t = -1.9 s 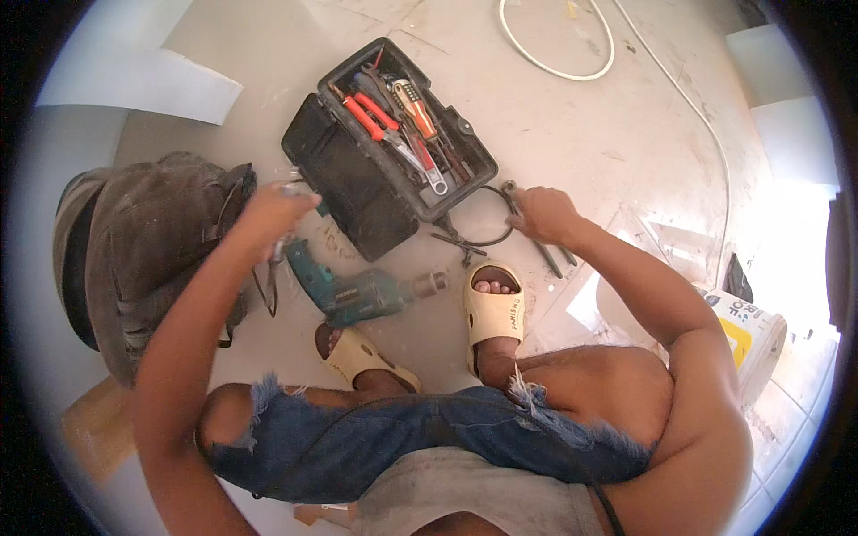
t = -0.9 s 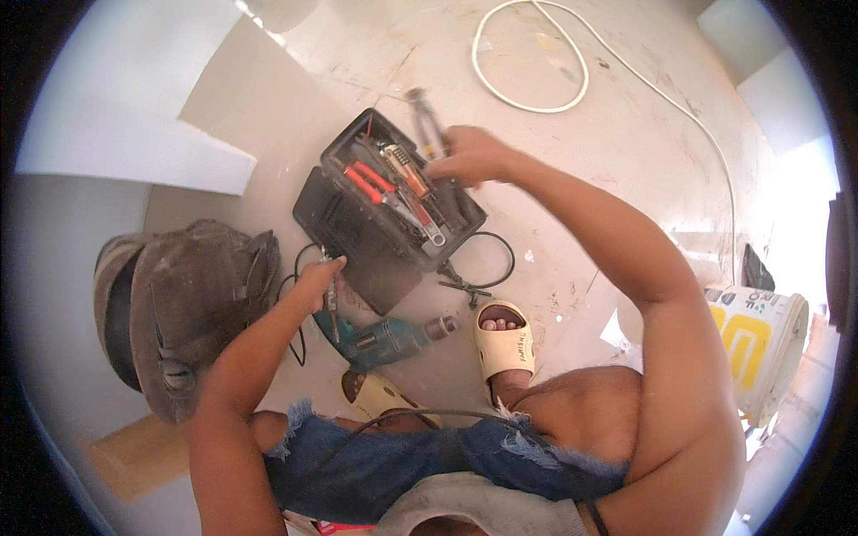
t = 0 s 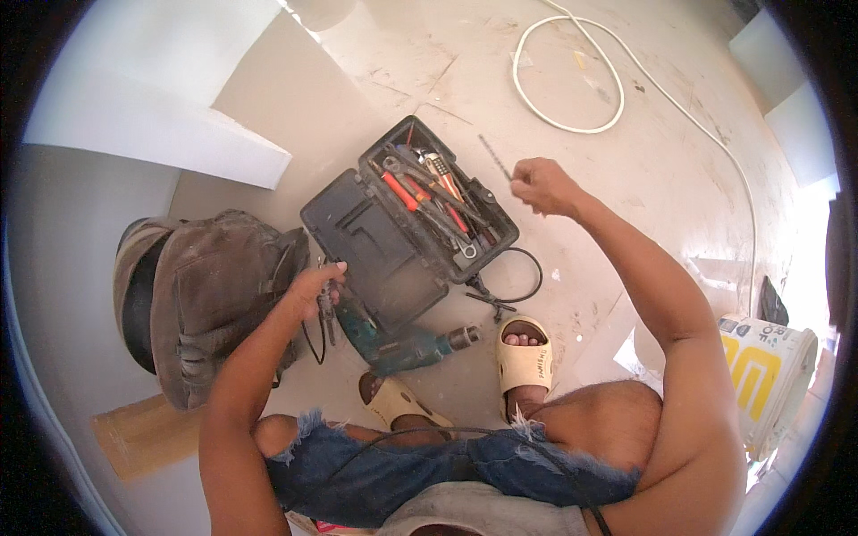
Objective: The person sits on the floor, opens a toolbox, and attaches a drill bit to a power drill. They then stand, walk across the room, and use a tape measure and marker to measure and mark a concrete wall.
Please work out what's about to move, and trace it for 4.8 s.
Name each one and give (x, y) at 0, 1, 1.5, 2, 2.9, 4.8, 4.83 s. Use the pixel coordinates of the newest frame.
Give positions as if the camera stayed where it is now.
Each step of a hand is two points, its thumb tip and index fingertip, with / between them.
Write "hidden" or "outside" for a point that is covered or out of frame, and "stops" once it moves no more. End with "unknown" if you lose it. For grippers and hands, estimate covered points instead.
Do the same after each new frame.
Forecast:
metal hole saw bit: (324, 292) (386, 243) (389, 212) (386, 218) (387, 229) (393, 238) (394, 237)
left hand: (340, 263)/(335, 276) (405, 250)/(387, 234) (412, 216)/(390, 210) (411, 215)/(401, 213) (415, 215)/(402, 222) (419, 218)/(415, 223) (420, 218)/(415, 222)
right hand: (511, 187)/(519, 193) (464, 165)/(477, 169) (447, 168)/(462, 173) (452, 164)/(466, 172) (451, 167)/(470, 184) (464, 182)/(467, 172) (463, 180)/(466, 172)

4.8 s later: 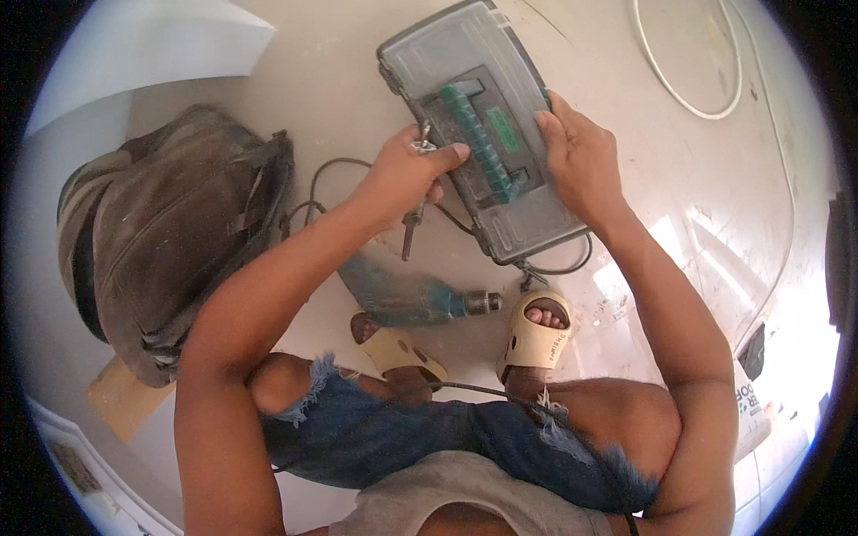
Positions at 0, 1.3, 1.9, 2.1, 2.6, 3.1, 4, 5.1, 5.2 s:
teal corded power drill: (409, 301) (409, 301) (395, 289) (374, 295) (357, 304) (363, 294) (376, 309) (371, 319) (373, 316)
metal hole saw bit: (421, 163) (533, 215) (572, 214) (540, 286) (450, 286) (454, 246) (459, 268) (510, 313) (513, 318)
left hand: (465, 147)/(453, 145) (504, 257)/(480, 227) (461, 307)/(456, 271) (428, 308)/(415, 272) (417, 300)/(395, 253) (417, 299)/(399, 246) (418, 324)/(421, 280) (415, 340)/(422, 297) (411, 336)/(418, 295)
right hand: (546, 118)/(547, 101) (521, 253)/(528, 218) (551, 255)/(547, 202) (499, 347)/(502, 254) (418, 320)/(424, 253) (441, 268)/(438, 245) (437, 302)/(446, 266) (500, 326)/(508, 293) (502, 333)/(506, 301)

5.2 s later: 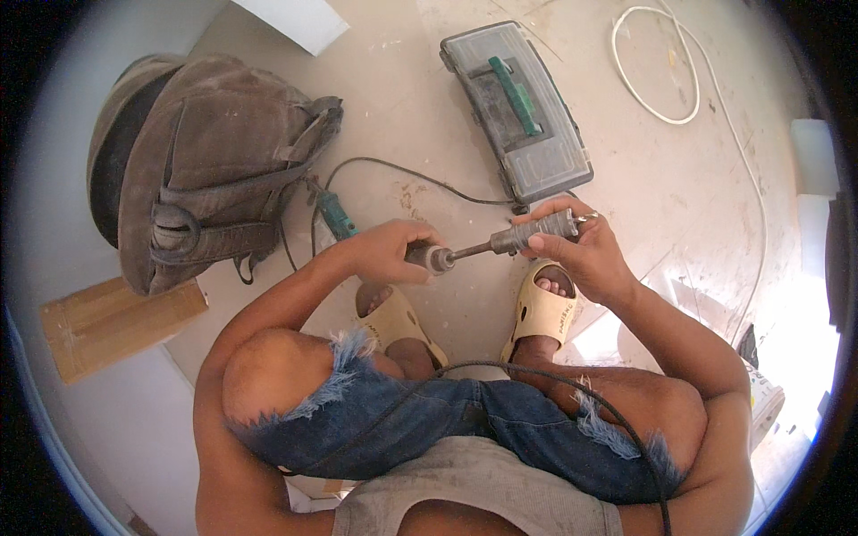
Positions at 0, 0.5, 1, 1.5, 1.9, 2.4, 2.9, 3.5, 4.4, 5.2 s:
teal corded power drill: (395, 261) (389, 265) (379, 228) (393, 243) (393, 247) (400, 251) (402, 248) (393, 234) hidden hidden
metal hole saw bit: (539, 232) (519, 243) (446, 113) (447, 101) (459, 109) (459, 129) (468, 125) (351, 58) hidden hidden
chuck key and plug on black cord: (530, 234) (530, 234) (530, 234) (530, 234) (530, 234) (530, 234) (530, 234) (527, 229) (641, 121) hidden
left hand: (429, 288)/(438, 251) (423, 285)/(429, 248) (432, 210)/(406, 185) (450, 216)/(424, 195) (433, 237)/(436, 200) (439, 237)/(420, 200) (447, 230)/(433, 196) (398, 175)/(396, 164) unknown
right hand: (532, 241)/(530, 223) (514, 261)/(506, 233) (435, 136)/(450, 116) (436, 113)/(449, 109) (446, 122)/(456, 118) (446, 150)/(454, 138) (451, 142)/(459, 132) (532, 248)/(545, 234) (693, 151)/(653, 123) unknown

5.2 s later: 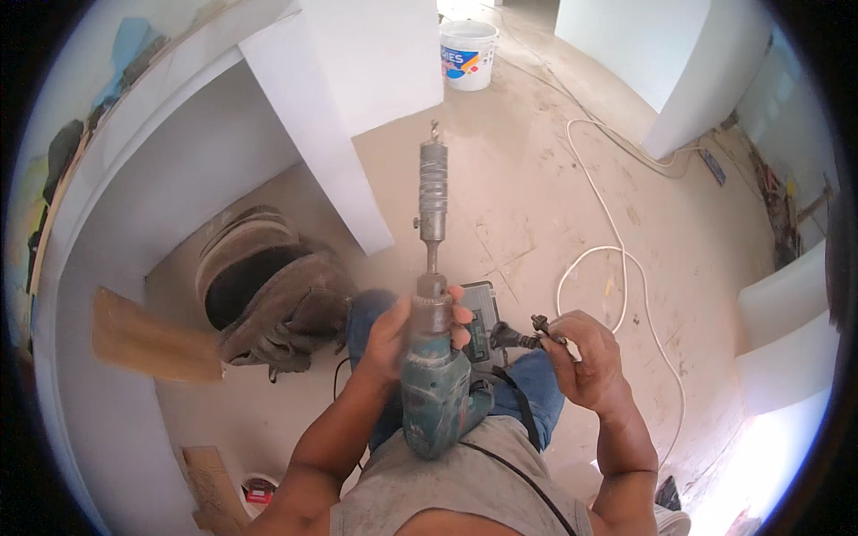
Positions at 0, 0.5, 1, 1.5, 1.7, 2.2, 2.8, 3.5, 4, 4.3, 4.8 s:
teal corded power drill: (434, 386) (428, 377) (430, 382) (411, 398) (408, 395) (398, 389) (421, 374) hidden hidden hidden hidden
metal hole saw bit: (433, 192) (459, 172) (496, 179) (412, 188) (428, 185) (434, 186) (506, 197) (601, 238) (633, 282) (615, 282) (604, 269)
chuck key and plug on black cord: (534, 334) (471, 300) (475, 306) (434, 327) (434, 314) (455, 360) hidden hidden hidden hidden hidden
left hand: (400, 294)/(448, 290) (418, 283)/(462, 280) (439, 291)/(482, 304) (407, 322)/(438, 307) (414, 313)/(430, 303) (379, 293)/(439, 309) (433, 266)/(460, 275) (525, 267)/(526, 300) (555, 301)/(544, 330) (546, 327)/(539, 342) (567, 321)/(556, 346)
right hand: (543, 345)/(553, 332) (501, 319)/(494, 311) (509, 329)/(507, 316) (416, 341)/(448, 326) (421, 324)/(451, 322) (474, 361)/(477, 342) (496, 381)/(509, 355) (535, 368)/(551, 358) (552, 382)/(570, 376) (525, 386)/(544, 371) (506, 361)/(538, 357)

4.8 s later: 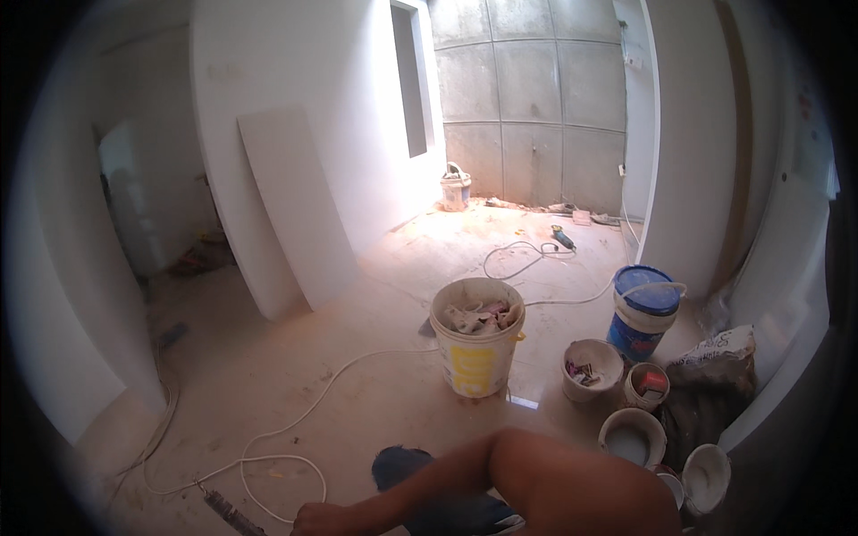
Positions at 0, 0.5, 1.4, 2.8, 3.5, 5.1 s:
metal hole saw bit: (232, 515) (233, 524) outside outside outside outside

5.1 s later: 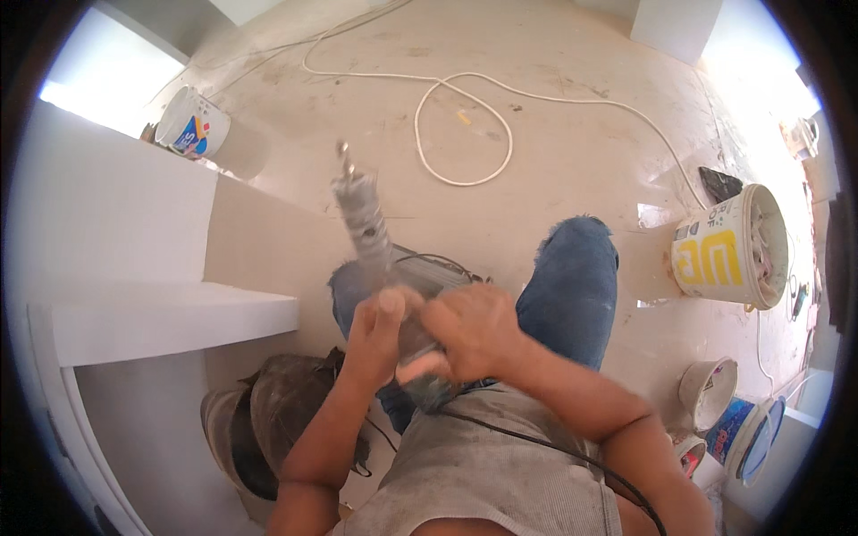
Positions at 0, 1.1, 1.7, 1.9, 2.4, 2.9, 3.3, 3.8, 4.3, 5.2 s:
teal corded power drill: (422, 364) (412, 359) (417, 364) (417, 366) (421, 379) (413, 377) (426, 364) (412, 350) (408, 371) (349, 235)
metal hole saw bit: (363, 221) (343, 213) (348, 225) (362, 215) (352, 237) (339, 231) (371, 204) (304, 252) (302, 279) (160, 61)
chuck key and plug on black cord: hidden hidden hidden hidden hidden hidden (402, 283) (517, 198) (519, 216) (763, 353)
left hand: (389, 289)/(417, 309) (345, 274)/(403, 297) (355, 286)/(405, 291) (367, 293)/(406, 279) (383, 322)/(404, 300) (358, 310)/(395, 298) (394, 298)/(418, 294) (374, 306)/(388, 300) (362, 330)/(359, 327) (282, 187)/(274, 173)
right hand: (397, 372)/(439, 325) (432, 317)/(424, 308) (408, 323)/(409, 303) (411, 318)/(411, 299) (404, 382)/(419, 318) (370, 364)/(403, 311) (423, 321)/(431, 291) (530, 162)/(522, 191) (506, 215)/(506, 231) (754, 351)/(758, 342)

